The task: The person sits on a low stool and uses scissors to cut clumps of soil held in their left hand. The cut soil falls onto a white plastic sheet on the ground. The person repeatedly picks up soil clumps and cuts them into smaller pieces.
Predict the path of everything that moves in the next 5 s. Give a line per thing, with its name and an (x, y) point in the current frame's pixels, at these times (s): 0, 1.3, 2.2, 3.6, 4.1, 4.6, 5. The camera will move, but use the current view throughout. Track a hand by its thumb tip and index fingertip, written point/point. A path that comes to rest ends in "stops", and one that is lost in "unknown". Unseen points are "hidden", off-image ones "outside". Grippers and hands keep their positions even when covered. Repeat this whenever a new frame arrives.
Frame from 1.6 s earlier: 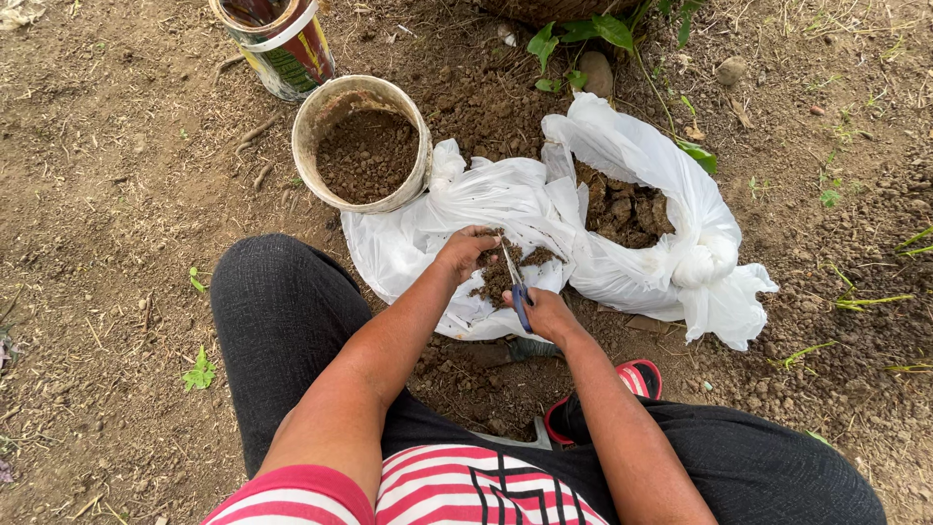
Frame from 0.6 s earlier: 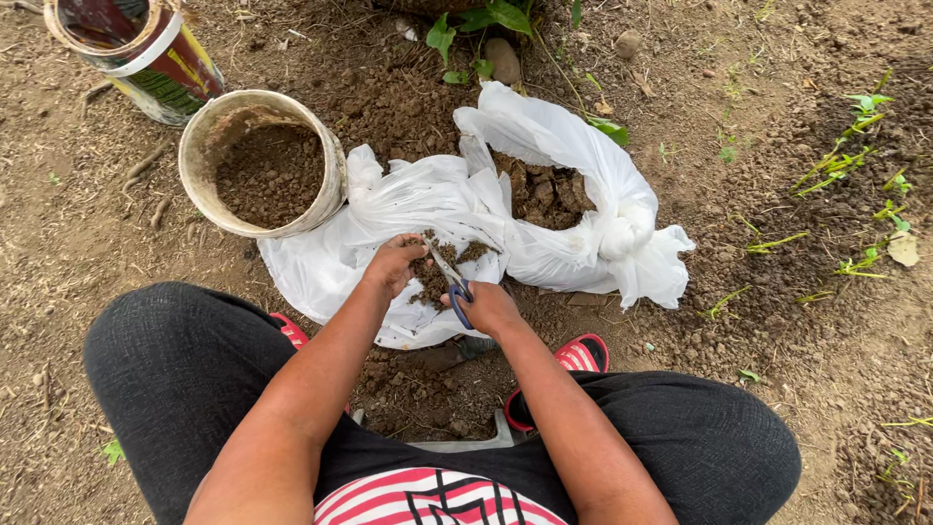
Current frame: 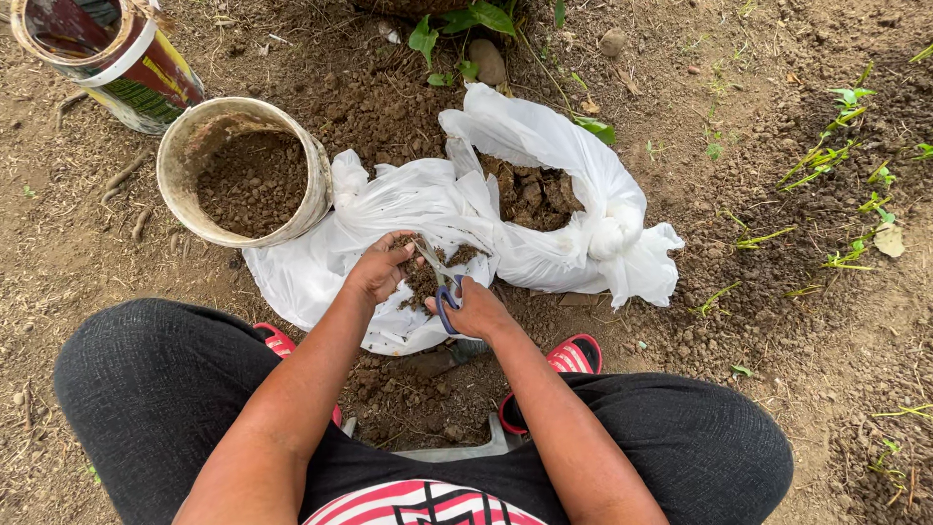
blue-handled scissors: (443, 283) (444, 274) (447, 278) (457, 270) (438, 254) (456, 259) (462, 257)
right hand: (427, 304)/(462, 295) (446, 295)/(465, 282) (446, 298)/(464, 293) (459, 284)/(473, 265) (462, 268)/(458, 252) (463, 304)/(484, 257) (465, 309)/(489, 252)

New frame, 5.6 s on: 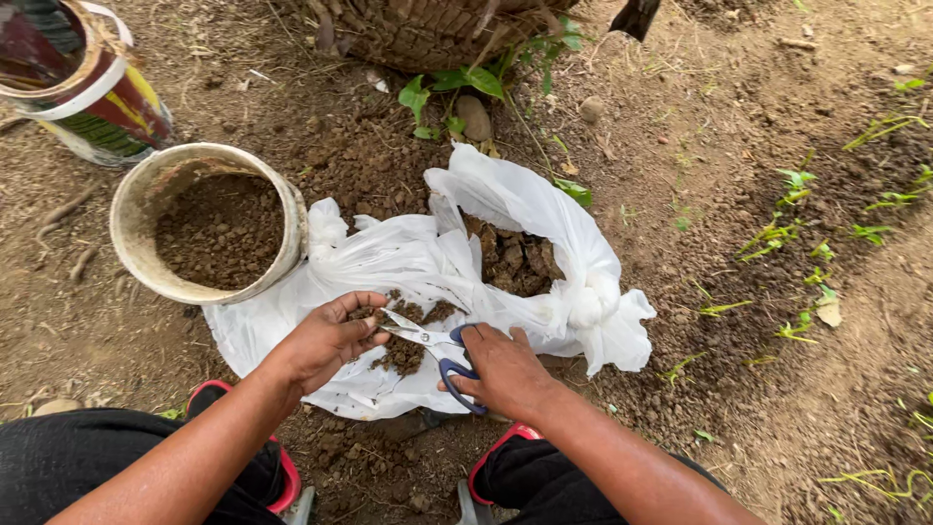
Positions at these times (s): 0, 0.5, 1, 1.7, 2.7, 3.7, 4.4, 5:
clump of brown soil: (369, 318) (374, 326) (381, 328) (388, 331) stops
left hand: (372, 322)/(384, 304) (381, 327)/(388, 310) (388, 338)/(397, 313) (394, 339)/(404, 315) (358, 289)/(399, 314) (342, 282)/(406, 314) (346, 283)/(407, 322) (346, 279)/(392, 290)
right hand: (441, 389)/(465, 343) (453, 378)/(472, 367) (448, 402)/(470, 338) (453, 389)/(482, 375) (462, 374)/(482, 357) (450, 388)/(472, 369) (452, 371)/(476, 355) (455, 384)/(474, 322)

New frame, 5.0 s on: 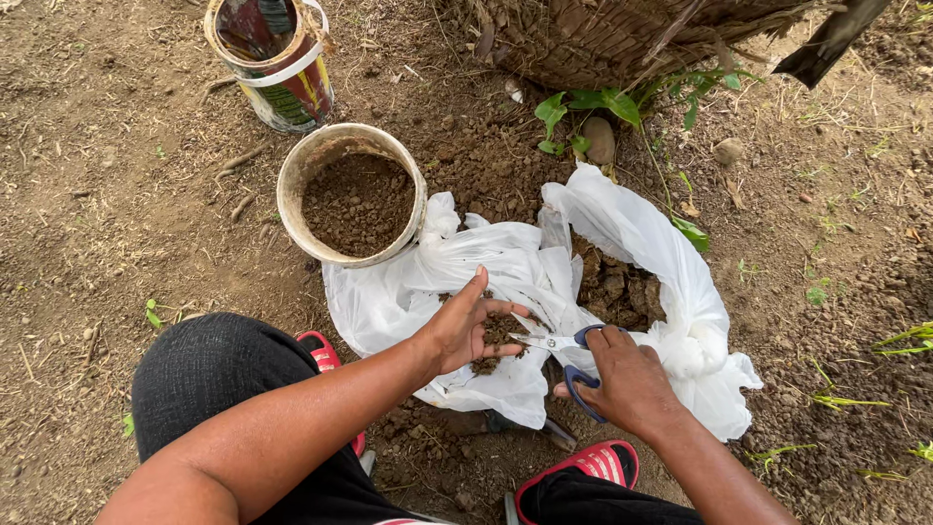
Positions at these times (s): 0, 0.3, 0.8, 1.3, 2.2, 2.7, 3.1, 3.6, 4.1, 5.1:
left hand: (479, 266)/(513, 287) (480, 263)/(525, 306) (478, 266)/(516, 292) (481, 268)/(528, 312) (484, 269)/(529, 312) (483, 269)/(526, 306) (482, 267)/(528, 311) (485, 268)/(533, 313) (478, 262)/(524, 303) (479, 264)/(527, 308)
right hand: (558, 393)/(587, 337) (571, 376)/(588, 360) (561, 393)/(592, 343) (565, 380)/(587, 370) (569, 379)/(588, 370) (564, 392)/(595, 339) (573, 375)/(597, 365) (567, 375)/(583, 338) (560, 390)/(588, 335) (565, 389)/(598, 339)

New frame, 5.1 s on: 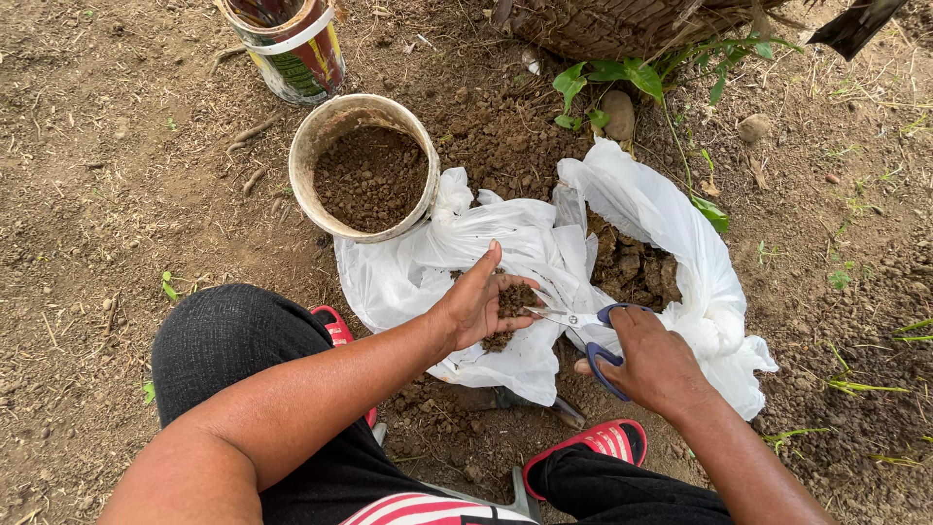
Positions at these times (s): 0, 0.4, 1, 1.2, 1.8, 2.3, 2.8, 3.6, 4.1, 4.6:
blue-handled scissors: (586, 325) (582, 328) (584, 325) (586, 320) (587, 323) (588, 326) (578, 327) (567, 328) (580, 335) (575, 329)
clump of brown soil: hidden hidden hidden hidden (498, 304) (496, 295) (514, 287) (513, 293) (519, 302) (523, 313)
left hand: (491, 241)/(539, 286) (495, 245)/(544, 294) (497, 254)/(506, 266) (501, 310)/(490, 303) (488, 336)/(513, 329) (506, 270)/(513, 280) (505, 253)/(531, 274) (501, 262)/(528, 284) (510, 267)/(533, 292) (515, 273)/(539, 296)
right hand: (577, 368)/(611, 318) (590, 354)/(612, 333) (581, 370)/(618, 321) (583, 363)/(621, 317) (590, 366)/(621, 318) (590, 368)/(622, 324) (578, 373)/(607, 320) (563, 378)/(598, 324) (580, 364)/(611, 346) (577, 368)/(608, 323)

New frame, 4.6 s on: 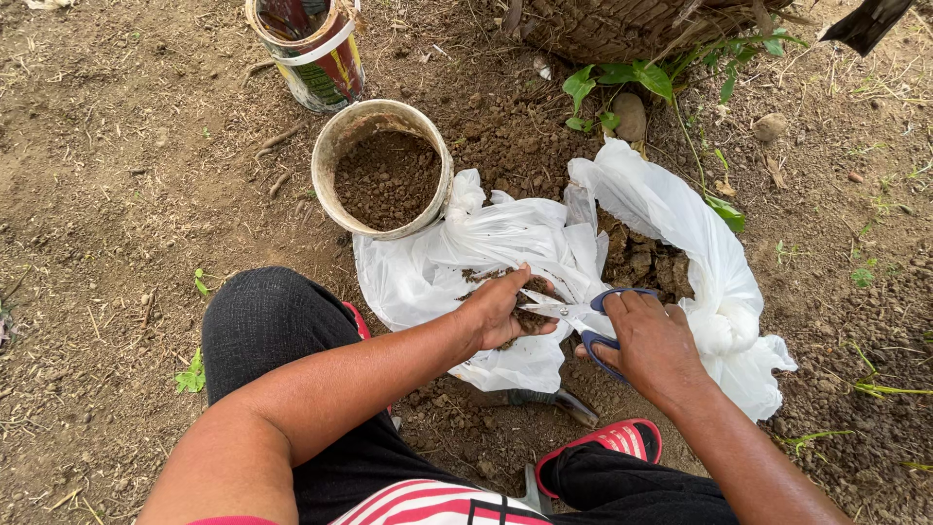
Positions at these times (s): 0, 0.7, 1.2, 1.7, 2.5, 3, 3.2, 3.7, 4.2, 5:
blue-handled scissors: (580, 316) (594, 318) (589, 320) (586, 318) (588, 327) stops
left hand: (523, 265)/(547, 287) (518, 264)/(542, 280) (520, 269)/(548, 292) (521, 267)/(546, 284) (518, 275)/(536, 289) (511, 275)/(527, 290) (514, 273)/(527, 287) (513, 277)/(526, 287) (522, 287)/(538, 299) (515, 281)/(527, 292)
right hand: (582, 354)/(613, 311) (588, 364)/(627, 314) (608, 348)/(628, 332) (585, 357)/(616, 308) (603, 352)/(623, 336) (587, 372)/(618, 325) (591, 358)/(617, 330) (591, 360)/(616, 345) (586, 372)/(624, 328) (579, 379)/(610, 329)

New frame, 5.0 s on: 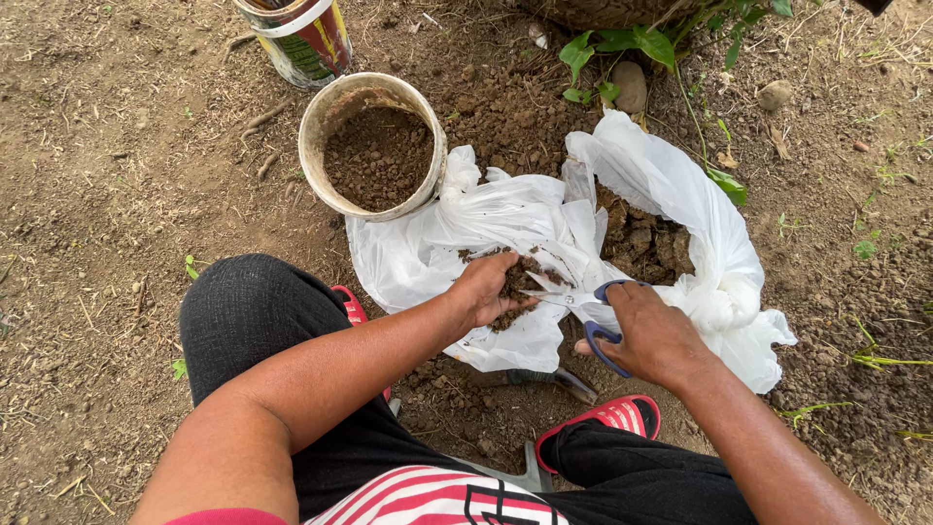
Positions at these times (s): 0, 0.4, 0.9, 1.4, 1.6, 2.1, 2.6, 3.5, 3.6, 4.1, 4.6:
right hand: (578, 347)/(609, 297) (587, 335)/(611, 315) (583, 344)/(619, 294) (596, 320)/(622, 304) (591, 329)/(621, 316) (592, 327)/(615, 291) (591, 336)/(620, 300) (589, 343)/(619, 290) (586, 348)/(615, 294) (589, 327)/(611, 301) (586, 339)/(627, 295)

